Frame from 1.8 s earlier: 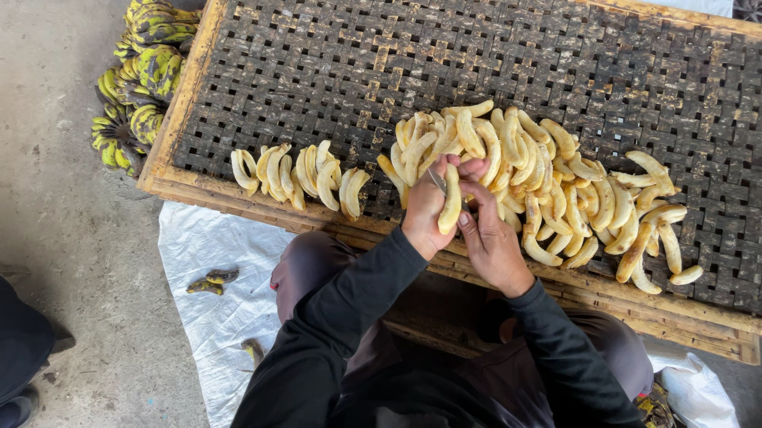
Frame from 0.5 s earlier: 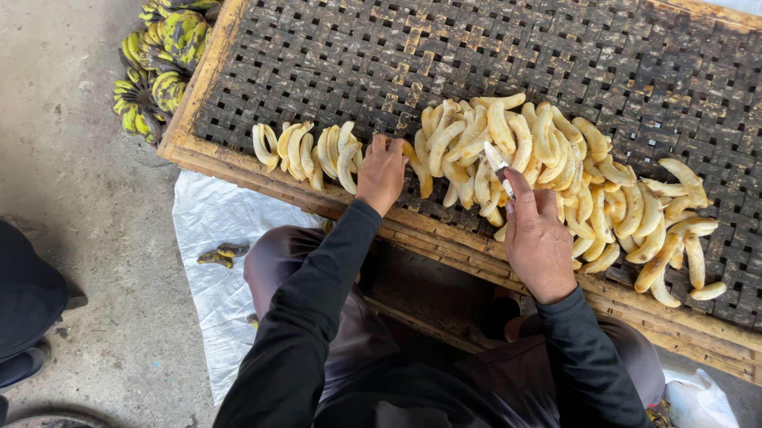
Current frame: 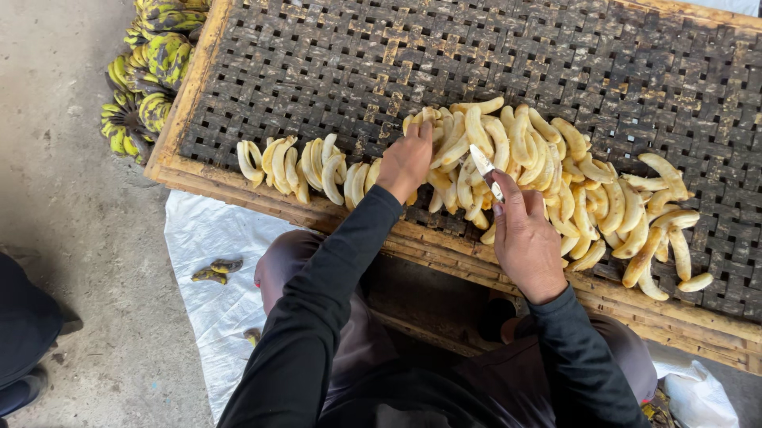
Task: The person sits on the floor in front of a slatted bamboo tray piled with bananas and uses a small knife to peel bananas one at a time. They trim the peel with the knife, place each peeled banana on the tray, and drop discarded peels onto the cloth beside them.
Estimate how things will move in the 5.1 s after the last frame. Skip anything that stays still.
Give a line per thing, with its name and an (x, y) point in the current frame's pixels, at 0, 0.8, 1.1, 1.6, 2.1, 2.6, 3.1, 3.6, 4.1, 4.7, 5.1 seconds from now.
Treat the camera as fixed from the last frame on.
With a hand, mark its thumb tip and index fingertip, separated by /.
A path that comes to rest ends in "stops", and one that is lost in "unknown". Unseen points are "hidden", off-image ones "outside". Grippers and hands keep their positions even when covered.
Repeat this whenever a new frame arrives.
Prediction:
small knife: (487, 172) (436, 211) (433, 212) (434, 198) (441, 194) (436, 204) (489, 167) (488, 171) (481, 173) (483, 174) (500, 177)
peeled banana with brown marks: (414, 124) (421, 163) (421, 169) (443, 195) (447, 217) (427, 236) hidden hidden hidden hidden hidden
peeled banana with an orange tip: hidden hidden hidden hidden hidden hidden hidden hidden (421, 130) (414, 137) (428, 98)
left hand: (421, 149)/(423, 123) (400, 133)/(415, 126) (400, 139)/(415, 136) (431, 157)/(447, 162) (447, 182)/(460, 186) (418, 204)/(447, 206) (392, 161)/(385, 147) (432, 130)/(425, 95) (413, 148)/(425, 110) (433, 115)/(420, 118) (429, 108)/(428, 96)
right hand: (497, 207)/(499, 171) (444, 233)/(444, 196) (445, 232)/(446, 199) (454, 224)/(460, 191) (459, 219)/(466, 194) (461, 228)/(436, 200) (503, 208)/(502, 170) (500, 209)/(500, 171) (493, 210)/(494, 172) (496, 211)/(498, 174) (503, 209)/(513, 174)

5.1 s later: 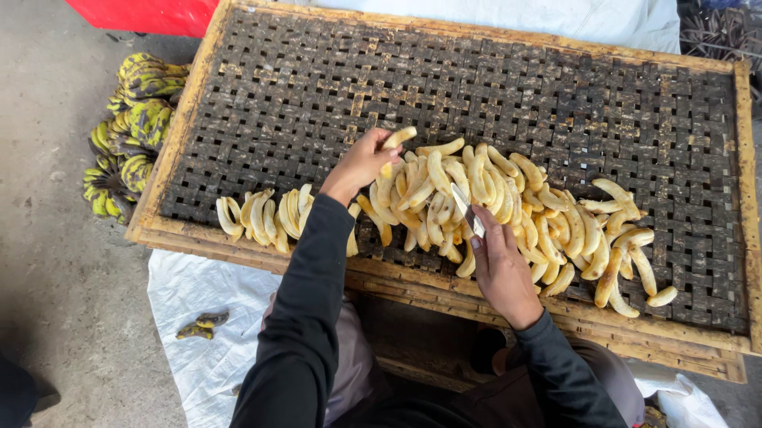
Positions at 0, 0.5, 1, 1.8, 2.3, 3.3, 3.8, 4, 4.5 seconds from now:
small knife: (468, 210) (463, 229) (440, 232) (438, 223) (446, 222) (451, 218) (501, 200) (540, 192) (571, 199)
peeled banana with an orange tip: (396, 141) (447, 176) (431, 185) (448, 212) (459, 235) (458, 249) (450, 256) (444, 245) (417, 115)
left hand: (398, 150)/(397, 139) (438, 144)/(453, 138) (410, 155)/(426, 150) (432, 171)/(446, 176) (456, 188)/(465, 200) (451, 211)/(468, 216) (449, 217)/(460, 223) (445, 201)/(446, 210) (443, 104)/(443, 90)
right hand: (474, 241)/(479, 207) (464, 253)/(457, 220) (446, 261)/(447, 219) (456, 253)/(461, 221) (464, 251)/(474, 225) (469, 251)/(472, 226) (511, 240)/(512, 205) (542, 226)/(548, 193) (568, 231)/(582, 203)

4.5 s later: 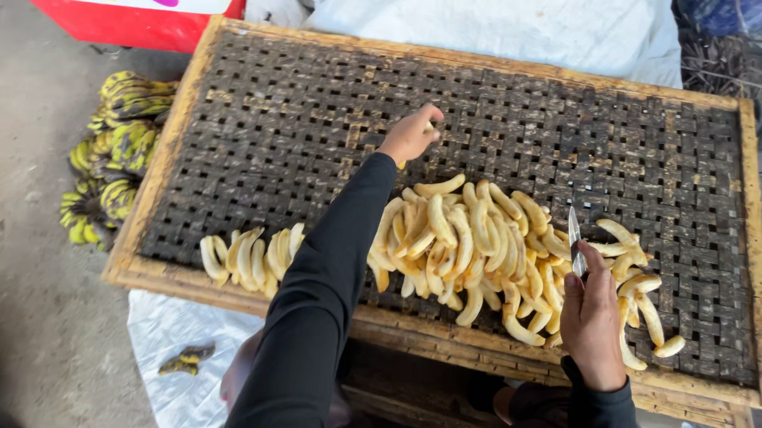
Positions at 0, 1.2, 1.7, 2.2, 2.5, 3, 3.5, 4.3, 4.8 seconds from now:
small knife: (576, 241) hidden (420, 291) (419, 282) (426, 271) (439, 263) (453, 263) (572, 249) (558, 249)
peeled banana with an orange tip: (414, 143) (431, 147) stops
pale peeled banana: hidden (399, 235) (409, 249) (427, 268) (440, 281) (447, 296) (439, 309) (430, 130) (425, 133)
left hand: (441, 133)/(441, 118) (392, 193)/(402, 188) (391, 210)/(401, 209) (414, 217)/(428, 219) (430, 231)/(444, 238) (447, 246)/(462, 251) (428, 262)/(460, 266) (449, 131)/(448, 121) (373, 212)/(351, 219)
right hand: (573, 276)/(587, 247) (458, 293)/(451, 261) (432, 314)/(432, 276) (439, 309)/(442, 274) (447, 302)/(454, 270) (459, 291)/(467, 265) (479, 304)/(461, 267) (570, 288)/(589, 251) (560, 285)/(576, 249)

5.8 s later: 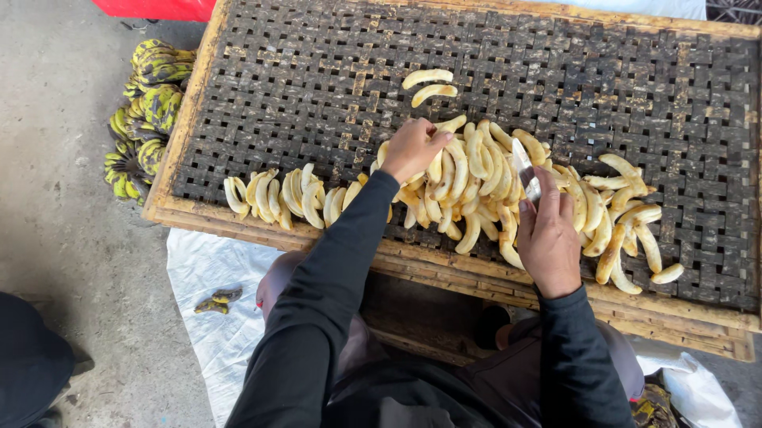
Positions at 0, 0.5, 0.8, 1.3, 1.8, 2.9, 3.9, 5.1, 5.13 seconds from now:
small knife: (526, 172) (476, 205) (445, 226) (443, 222) (445, 201) (562, 182) (513, 178) (419, 224) (420, 224)
pale peeled banana: (435, 160) (427, 172) (428, 175) (433, 186) (450, 208) (409, 83) (420, 64) stops
curved yellowish peeled banana: (383, 156) (383, 156) (383, 156) (383, 156) (383, 156) (383, 156) (386, 141) (403, 186) (402, 186)
left hand: (450, 133)/(432, 133) (405, 132)/(426, 130) (405, 141)/(424, 140) (405, 148)/(425, 150) (435, 165)/(454, 173) (434, 58)/(431, 57) (395, 142)/(387, 129) (386, 157)/(405, 155) (386, 158)/(405, 155)
right hand: (525, 204)/(542, 170) (459, 237)/(453, 202) (455, 249)/(451, 209) (457, 245)/(456, 210) (465, 230)/(469, 197) (562, 220)/(576, 184) (517, 211)/(528, 178) (431, 248)/(433, 210) (432, 248)/(434, 210)

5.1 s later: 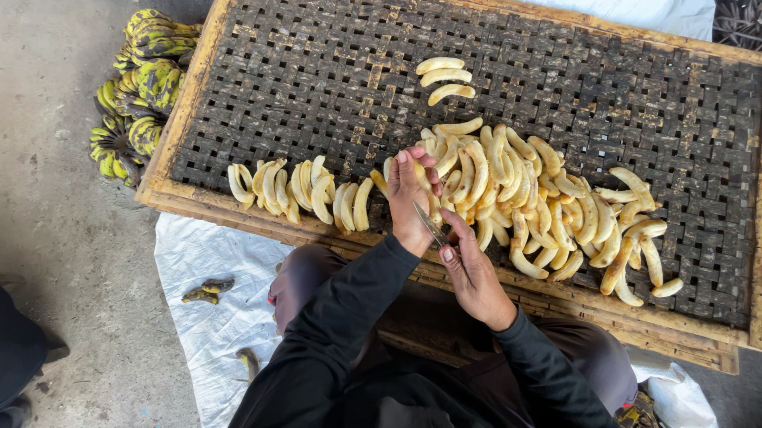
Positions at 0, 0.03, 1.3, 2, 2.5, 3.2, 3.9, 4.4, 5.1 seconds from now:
small knife: (431, 226) (432, 226) (440, 214) (443, 206) (473, 192) (503, 184) (512, 191) (477, 212) (430, 240)
curved yellowish peeled banana: (424, 187) (424, 187) (452, 231) (448, 234) (399, 241) (237, 172) stops
long peeled banana: (393, 180) (393, 180) (393, 180) (393, 180) (393, 180) (393, 180) (398, 184) (422, 189) (425, 198)
left hand: (401, 156)/(420, 155) (401, 156)/(420, 155) (447, 188)/(460, 201) (455, 202)/(465, 208) (414, 197)/(419, 203) (305, 136)/(299, 136) (404, 159)/(387, 165) (409, 151)/(421, 148) (400, 165)/(417, 168)
right hand: (442, 251)/(446, 213) (443, 251)/(446, 213) (460, 241)/(469, 213) (466, 234)/(469, 215) (488, 228)/(484, 198) (508, 220)/(517, 187) (516, 225)/(527, 194) (460, 247)/(458, 217) (441, 262)/(442, 228)

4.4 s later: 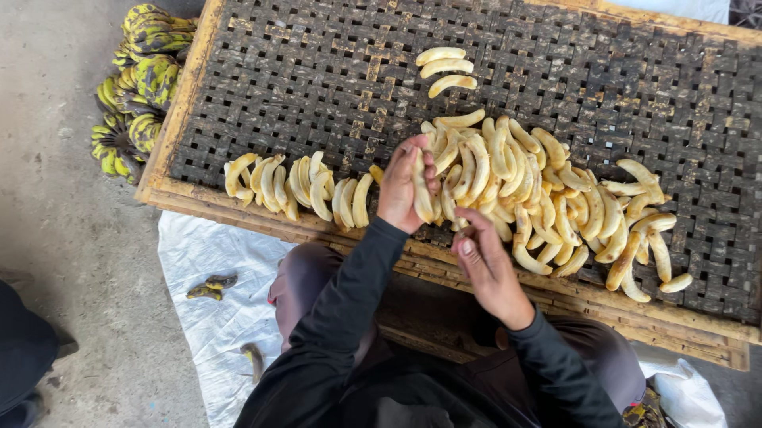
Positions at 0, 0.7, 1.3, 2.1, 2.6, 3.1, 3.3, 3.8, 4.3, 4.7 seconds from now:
small knife: (479, 208) (431, 236) (429, 221) (450, 207) (442, 209) (543, 180) (576, 178) (579, 186) (587, 186) (596, 193)
long peeled banana: (420, 185) (426, 197) (437, 211) (452, 240) (441, 246) (422, 208) (411, 132) (408, 123) (491, 89) (496, 82)
left hand: (409, 146)/(421, 142) (401, 160)/(417, 163) (418, 172)/(435, 176) (461, 202)/(472, 202) (447, 211)/(467, 205) (411, 172)/(436, 179) (410, 91)/(416, 98) (422, 112)/(418, 85) (515, 69)/(516, 33) (426, 105)/(424, 78)
right hand: (462, 244)/(459, 212) (442, 259)/(443, 224) (450, 248)/(455, 214) (469, 233)/(478, 209) (462, 241)/(457, 213) (546, 228)/(546, 186) (570, 217)/(583, 179) (576, 223)/(590, 187) (580, 223)/(596, 186) (589, 228)/(605, 193)

